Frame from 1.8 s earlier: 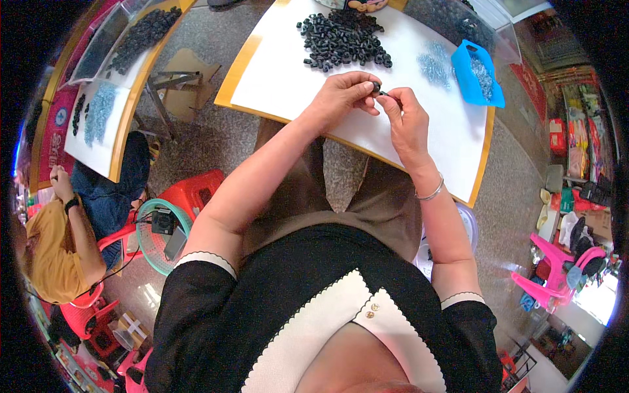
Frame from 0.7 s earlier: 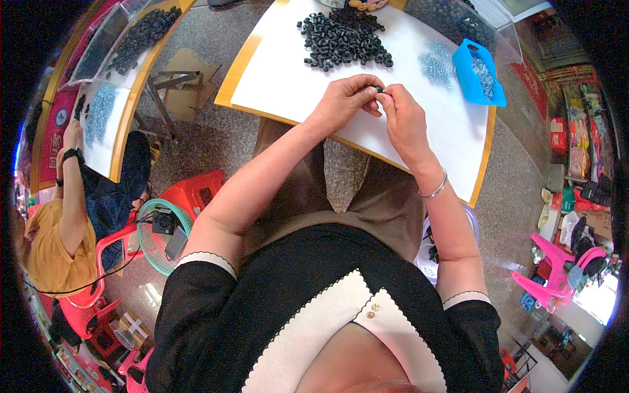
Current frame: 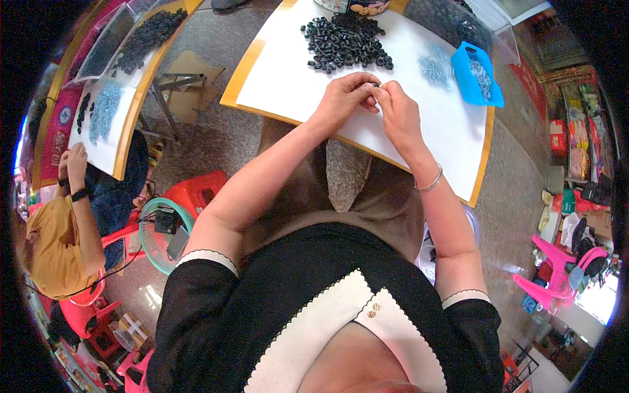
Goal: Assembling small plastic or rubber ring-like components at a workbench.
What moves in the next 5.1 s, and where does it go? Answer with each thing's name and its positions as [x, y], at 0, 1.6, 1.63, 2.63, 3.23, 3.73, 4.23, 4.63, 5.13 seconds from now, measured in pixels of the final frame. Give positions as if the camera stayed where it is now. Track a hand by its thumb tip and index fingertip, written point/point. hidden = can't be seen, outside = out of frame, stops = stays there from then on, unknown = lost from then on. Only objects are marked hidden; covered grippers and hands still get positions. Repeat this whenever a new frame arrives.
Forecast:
black plastic ring: [375, 85] [381, 88] [381, 89] hidden hidden [426, 39] hidden hidden hidden
left hand: [372, 86]/[378, 85] [373, 85]/[379, 86] [373, 85]/[378, 86] [373, 84]/[377, 86] [371, 80]/[376, 87] [377, 90]/[380, 99] [375, 93]/[379, 99] [373, 93]/[377, 96] [375, 71]/[381, 72]
right hand: [378, 87]/[381, 97] [389, 95]/[387, 86] [389, 96]/[387, 87] [393, 99]/[394, 87] [391, 102]/[394, 91] [426, 44]/[427, 36] [411, 35]/[410, 31] [387, 71]/[389, 66] [394, 77]/[390, 70]

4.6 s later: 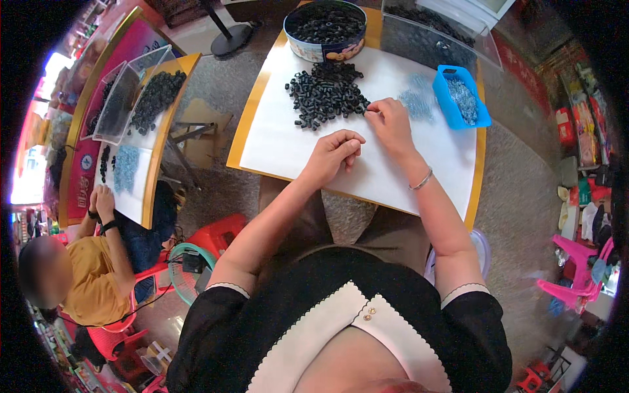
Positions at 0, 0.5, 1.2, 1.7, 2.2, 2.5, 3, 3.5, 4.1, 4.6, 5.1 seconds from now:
black plastic ring: [366, 108] [368, 117] [355, 123] [353, 126] [357, 127] [358, 127] [359, 127] [358, 126] [359, 127] [364, 129] [355, 121]
tiny light blue spring: hidden hidden hidden hidden hidden hidden hidden [398, 113] [387, 106] [366, 127] hidden
left hand: [357, 142]/[363, 143] [357, 119]/[363, 118] [348, 124]/[358, 115] [346, 125]/[357, 116] [348, 126]/[360, 119] [351, 125]/[361, 120] [351, 125]/[362, 120] [351, 126]/[362, 120] [352, 126]/[361, 121] [359, 127]/[363, 121] [348, 121]/[357, 117]
right hand: [370, 115]/[373, 109] [375, 122]/[371, 115] [400, 106]/[400, 101] [406, 105]/[406, 102] [411, 97]/[407, 91] [403, 100]/[397, 96] [407, 104]/[408, 97] [403, 112]/[402, 109] [395, 108]/[390, 103] [370, 130]/[368, 127] [389, 106]/[387, 107]

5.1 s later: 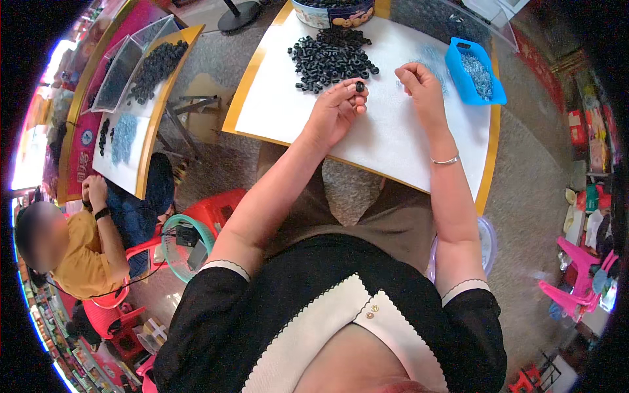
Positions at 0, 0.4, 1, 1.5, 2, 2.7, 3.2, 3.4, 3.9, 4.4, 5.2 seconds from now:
black plastic ring: [360, 86] [365, 90] [365, 87] [371, 89] [373, 93] [376, 97] [381, 101] [380, 98] [380, 104] [377, 102] [383, 102]
small black plastic plug: hidden hidden [378, 71] [377, 89] hidden hidden hidden hidden hidden hidden hidden
left hand: [352, 86]/[362, 82] [357, 89]/[366, 85] [357, 87]/[366, 83] [362, 88]/[370, 85] [368, 91]/[374, 89] [371, 93]/[379, 93] [376, 99]/[382, 99] [374, 97]/[381, 96] [373, 96]/[385, 100] [372, 91]/[383, 97] [377, 101]/[381, 98]
right hand: [396, 73]/[394, 75] [374, 65]/[376, 65] [383, 73]/[380, 66] [381, 93]/[381, 85] [381, 96]/[380, 92] [383, 99]/[382, 94] [384, 105]/[385, 101] [384, 102]/[387, 99] [381, 110]/[384, 104] [377, 108]/[376, 94] [387, 100]/[389, 106]

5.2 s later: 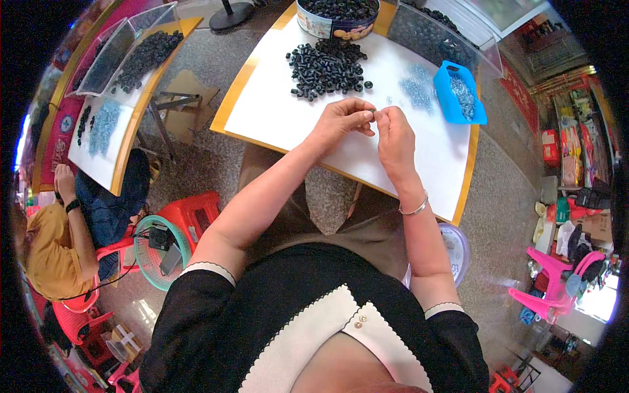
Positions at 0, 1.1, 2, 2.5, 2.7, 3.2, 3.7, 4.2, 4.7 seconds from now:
left hand: [369, 113]/[373, 111] [367, 107]/[373, 107] [371, 112]/[377, 115] [363, 103]/[373, 108] [359, 102]/[368, 105] [370, 114]/[373, 121] [369, 112]/[374, 119] [359, 85]/[361, 84] [361, 88]/[364, 85]
right hand: [380, 113]/[380, 119] [383, 117]/[381, 108] [377, 118]/[377, 112] [378, 121]/[380, 115] [377, 121]/[377, 118] [380, 112]/[384, 99] [434, 21]/[444, 12] [389, 117]/[387, 115] [389, 117]/[386, 114]

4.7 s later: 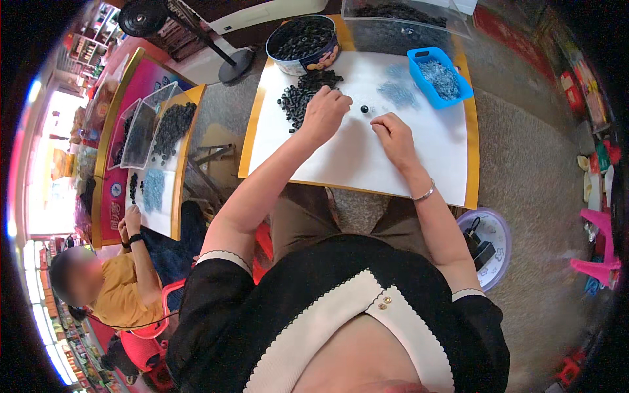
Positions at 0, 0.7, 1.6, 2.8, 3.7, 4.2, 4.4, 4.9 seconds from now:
left hand: [345, 108]/[347, 105] [361, 120]/[368, 119] [357, 126]/[360, 122] [381, 118]/[383, 118] [379, 117]/[382, 116] [378, 116]/[381, 120] [375, 118]/[376, 115] [375, 114]/[376, 110]
right hand: [377, 126]/[375, 123] [377, 126]/[374, 119] [379, 111]/[379, 105] [389, 118]/[386, 115] [386, 118]/[385, 116] [393, 114]/[394, 114] stops

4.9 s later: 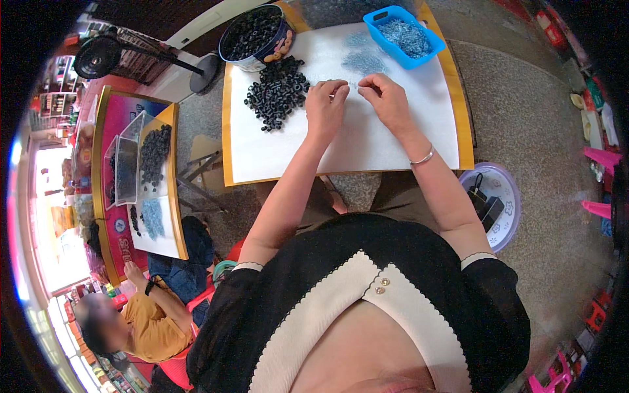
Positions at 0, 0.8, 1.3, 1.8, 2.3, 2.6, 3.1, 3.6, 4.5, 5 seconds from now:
left hand: [344, 90]/[344, 85] [349, 92]/[349, 87] [323, 100]/[323, 98] [323, 79]/[322, 77] [326, 77]/[328, 75] [331, 76]/[332, 72] [344, 73]/[345, 67] [349, 75]/[350, 72] [352, 73]/[351, 68] [361, 79]/[360, 74]
right hand: [362, 90]/[364, 85] [359, 90]/[360, 84] [369, 82]/[370, 79] [367, 81]/[368, 79] [367, 82]/[368, 79] [368, 82]/[369, 81] [369, 80]/[369, 79] [373, 74]/[373, 75] [374, 74]/[373, 75] [367, 76]/[369, 80]

